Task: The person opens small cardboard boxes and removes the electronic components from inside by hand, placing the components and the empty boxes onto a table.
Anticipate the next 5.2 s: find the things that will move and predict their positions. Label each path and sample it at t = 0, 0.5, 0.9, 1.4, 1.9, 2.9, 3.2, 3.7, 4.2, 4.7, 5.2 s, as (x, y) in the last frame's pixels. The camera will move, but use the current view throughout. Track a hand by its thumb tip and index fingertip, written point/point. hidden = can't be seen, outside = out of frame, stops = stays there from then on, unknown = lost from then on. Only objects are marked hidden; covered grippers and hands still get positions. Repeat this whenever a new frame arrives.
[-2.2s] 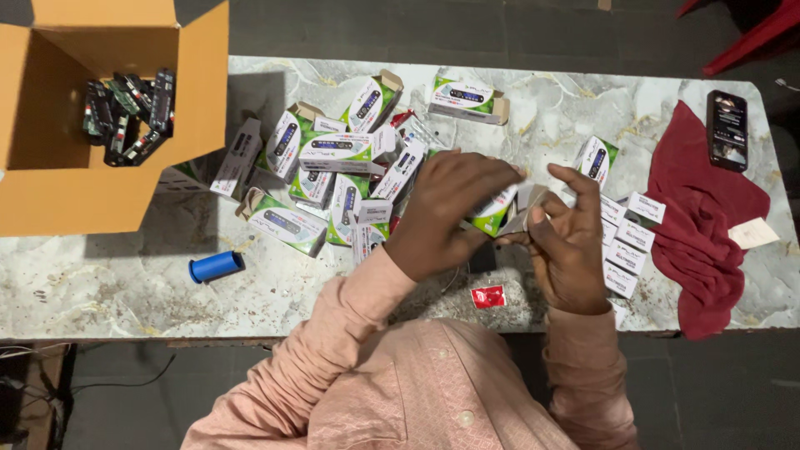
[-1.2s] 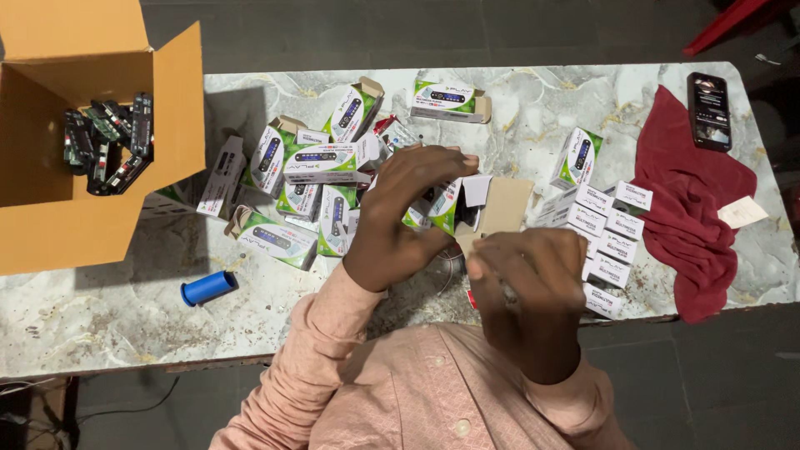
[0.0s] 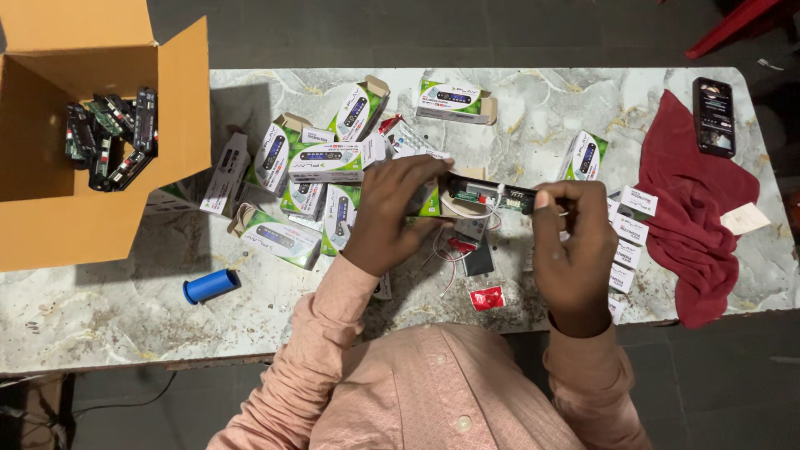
green and white small box: (425, 200) (450, 218) (452, 260) stops
green and white small box: (582, 159) (582, 159) (582, 159) (582, 159) (582, 159) (585, 126) (509, 85) (485, 201) (473, 218) (450, 214) (465, 209)
black circuit board module: (490, 196) (530, 174) (464, 241) (368, 221) hidden hidden hidden hidden hidden hidden hidden
left hand: (449, 223)/(443, 164) (469, 245)/(463, 179) (444, 239)/(431, 187) (406, 227)/(407, 208) (468, 215)/(465, 201) (406, 204)/(403, 195) (481, 179)/(464, 139) (485, 206)/(497, 150) (466, 240)/(464, 195) (442, 244)/(449, 203) (448, 245)/(448, 174)
right hand: (542, 195)/(548, 193) (584, 195)/(595, 197) (475, 197)/(474, 184) (354, 233)/(344, 209) (576, 224)/(590, 217) (532, 137)/(573, 115) (501, 109)/(543, 55) (472, 182)/(447, 178) (472, 238)/(472, 202) (463, 265)/(470, 270) (471, 244)/(476, 208)

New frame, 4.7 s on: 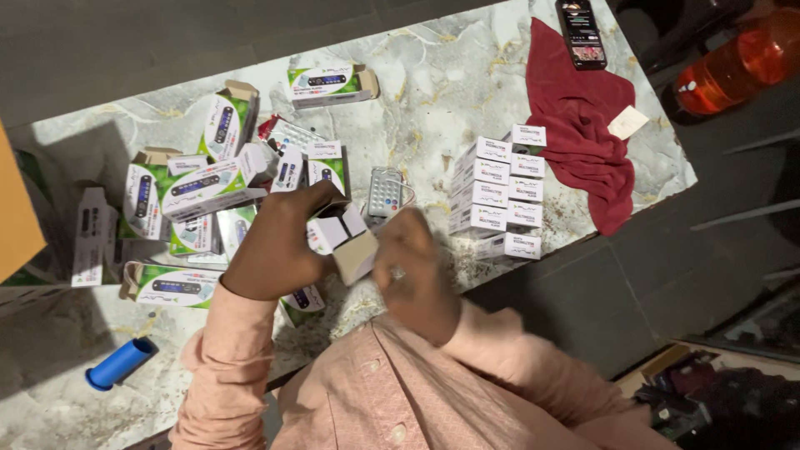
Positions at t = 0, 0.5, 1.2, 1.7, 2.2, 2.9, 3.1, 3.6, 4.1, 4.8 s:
green and white small box: (335, 231) (331, 229) (312, 228) (333, 246) (344, 256) (358, 253) (361, 247) (286, 254) (284, 258) (383, 194)
black circuit board module: hidden hidden hidden hidden hidden (358, 228) (375, 214) (268, 223) hidden hidden
left hand: (353, 255)/(348, 210) (347, 261)/(334, 183) (334, 228)/(306, 177) (361, 257)/(323, 189) (358, 270)/(323, 194) (363, 265)/(345, 187) (368, 260)/(351, 207) (299, 260)/(270, 245) (293, 261)/(251, 245) (174, 252)/(130, 254)
right hand: (382, 268)/(386, 274) (375, 250)/(362, 216) (368, 269)/(347, 251) (358, 259)/(356, 234) (370, 252)/(346, 233) (373, 249)/(371, 236) (412, 209)/(417, 195) (288, 220)/(291, 205) (371, 285)/(367, 277) (435, 123)/(442, 122)

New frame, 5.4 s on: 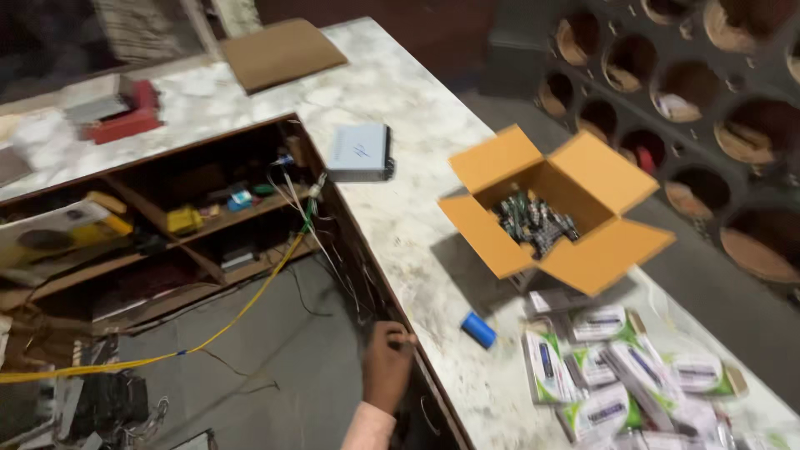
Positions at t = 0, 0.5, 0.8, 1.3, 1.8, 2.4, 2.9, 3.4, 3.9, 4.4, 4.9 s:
green and white small box: (605, 302) (605, 302) (605, 302) (602, 301) (535, 263) (507, 305) (508, 295) (454, 252) (464, 272) (466, 295) (479, 291)
left hand: (411, 340)/(400, 333) (543, 286)/(547, 265) (505, 251)/(497, 243) (454, 248)/(449, 241) (528, 305)/(536, 234) (501, 317)/(533, 270) (522, 332)/(531, 267) (493, 258)/(460, 213) (486, 301)/(479, 232) (487, 321)/(502, 260) (493, 327)/(520, 247)
right hand: (651, 296)/(675, 280) (712, 311)/(733, 301) (719, 328)/(734, 322) (609, 320)/(635, 296) (530, 289)/(560, 251) (513, 319)/(538, 275) (546, 289)/(537, 282) (515, 290)/(496, 268) (479, 303)/(488, 285) (470, 329)/(493, 284) (489, 320)/(515, 292)

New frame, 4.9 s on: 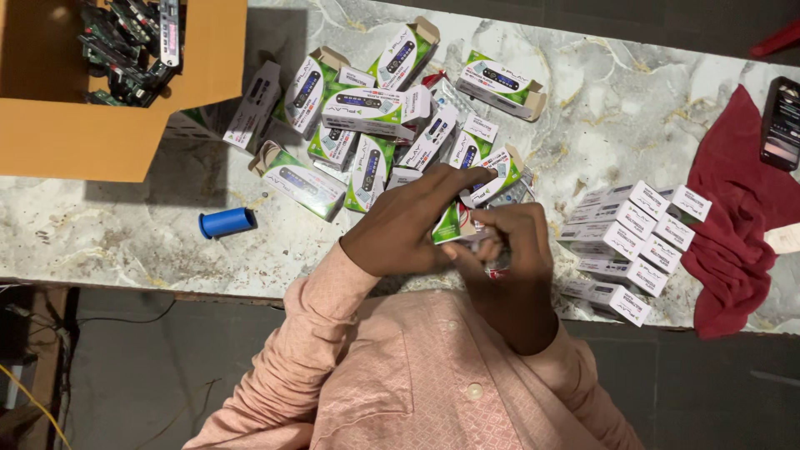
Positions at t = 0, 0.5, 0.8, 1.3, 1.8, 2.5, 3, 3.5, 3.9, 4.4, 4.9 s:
green and white small box: (450, 222) (437, 216) (447, 222) (453, 238) (460, 246) (460, 242) (460, 229) (440, 195) (445, 184) (445, 188) (441, 169)
left hand: (458, 253)/(489, 170) (460, 252)/(450, 189) (469, 262)/(474, 186) (470, 282)/(516, 220) (473, 286)/(501, 188) (458, 255)/(490, 172) (492, 224)/(480, 187) (462, 167)/(458, 150) (467, 163)/(444, 162) (471, 179)/(470, 165) (467, 181)/(473, 149)
right hand: (453, 244)/(481, 216) (453, 273)/(450, 251) (490, 251)/(468, 231) (495, 227)/(481, 209) (481, 261)/(480, 233) (474, 266)/(477, 255) (471, 281)/(499, 266) (470, 211)/(475, 212) (454, 219)/(467, 209) (470, 203)/(469, 199) (512, 180)/(515, 179)

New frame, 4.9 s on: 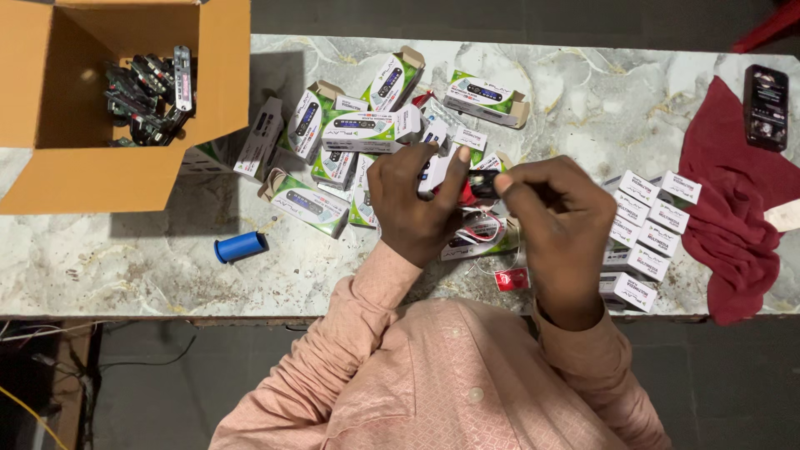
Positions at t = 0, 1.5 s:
green and white small box: (438, 177) (392, 189)
left hand: (464, 188)/(463, 155) (359, 138)/(389, 149)
right hand: (503, 181)/(506, 180) (487, 232)/(489, 215)

